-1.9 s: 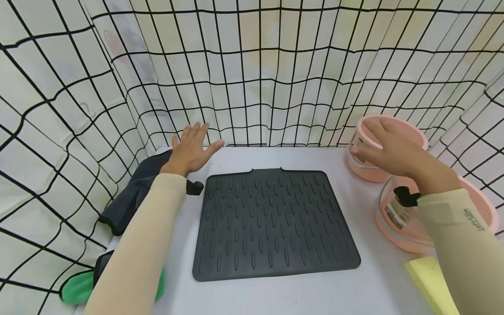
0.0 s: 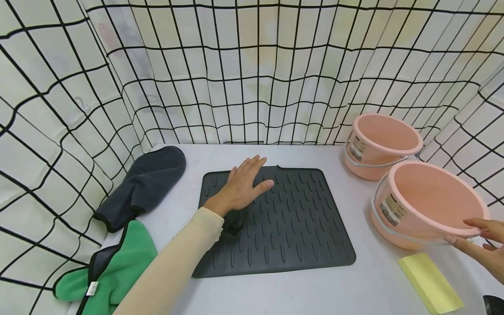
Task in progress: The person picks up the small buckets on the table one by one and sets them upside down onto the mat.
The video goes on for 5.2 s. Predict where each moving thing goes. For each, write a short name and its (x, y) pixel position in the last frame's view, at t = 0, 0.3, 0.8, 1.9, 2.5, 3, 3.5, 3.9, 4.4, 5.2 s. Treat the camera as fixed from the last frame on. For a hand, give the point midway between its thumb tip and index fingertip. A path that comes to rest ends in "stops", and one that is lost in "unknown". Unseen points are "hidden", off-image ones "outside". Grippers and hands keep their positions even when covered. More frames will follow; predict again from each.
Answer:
small pink bucket with grey handle: (424, 206) (424, 206) (422, 205) (398, 198) (366, 187) (349, 164) (322, 166) (314, 167) (313, 169) (316, 171)
right hand: (447, 225) (450, 225) (446, 223) (436, 220) (403, 211) (370, 196) (336, 203) (323, 207) (322, 210) (328, 210)

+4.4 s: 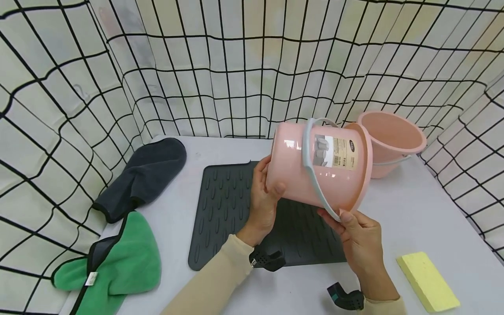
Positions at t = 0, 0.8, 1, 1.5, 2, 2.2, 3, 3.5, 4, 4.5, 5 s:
small pink bucket with grey handle: (320, 166) (324, 168) (324, 168) (323, 171) (323, 172) (322, 172) (321, 172) (318, 178) (310, 178) (300, 173) (294, 173)
left hand: (268, 168) (270, 176) (270, 177) (269, 171) (269, 175) (269, 177) (271, 173) (266, 169) (262, 169) (247, 174) (240, 176)
right hand: (325, 208) (330, 207) (330, 209) (330, 209) (330, 208) (329, 209) (327, 210) (330, 218) (327, 215) (328, 205) (325, 199)

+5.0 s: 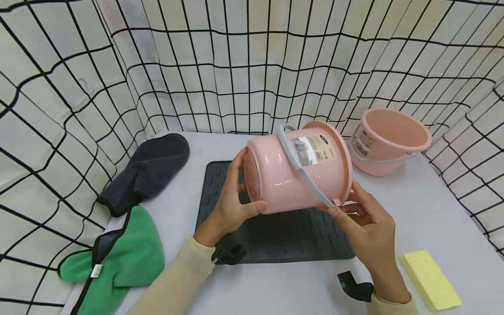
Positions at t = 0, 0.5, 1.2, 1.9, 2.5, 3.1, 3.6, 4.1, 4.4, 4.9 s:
small pink bucket with grey handle: (298, 170) (283, 163) (250, 157) (235, 164) (235, 170) stops
left hand: (244, 172) (240, 166) (224, 148) (223, 148) (227, 153) (228, 156) (228, 156) (227, 155) (227, 153) (240, 155)
right hand: (329, 196) (311, 191) (267, 182) (246, 191) (245, 200) (247, 198) (249, 198) (257, 191) (262, 187) (347, 158)

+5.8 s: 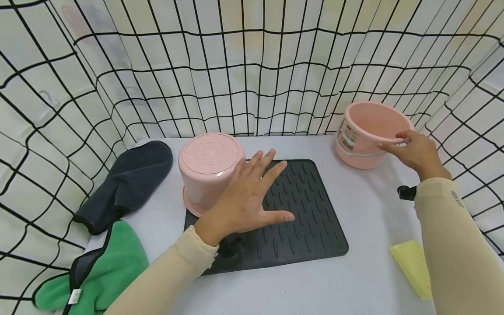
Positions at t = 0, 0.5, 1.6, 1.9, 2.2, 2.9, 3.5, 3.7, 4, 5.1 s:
small pink bucket with grey handle: (373, 135) (370, 136) (350, 153) (339, 164) (329, 171) (323, 170) (320, 170) (323, 169) (328, 166) (316, 170)
left hand: (279, 189) (284, 197) (284, 178) (282, 174) (282, 174) (278, 171) (278, 172) (278, 173) (278, 174) (271, 168)
right hand: (377, 141) (379, 142) (367, 181) (355, 193) (342, 202) (333, 205) stops

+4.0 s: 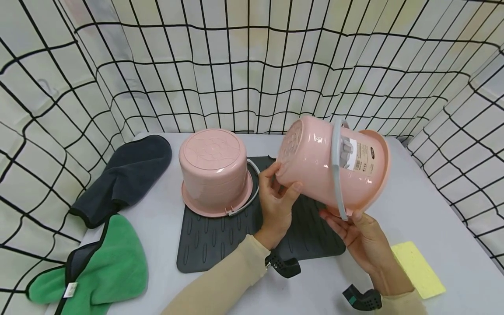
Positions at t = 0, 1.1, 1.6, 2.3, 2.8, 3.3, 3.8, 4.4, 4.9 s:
small pink bucket with grey handle: (332, 166) (321, 169) (330, 176) (322, 174) (310, 164) (301, 163) (306, 164) stops
left hand: (280, 172) (274, 167) (289, 178) (296, 179) (289, 168) (287, 164) (294, 165) stops
right hand: (330, 204) (331, 206) (350, 192) (363, 185) (343, 178) (325, 177) stops

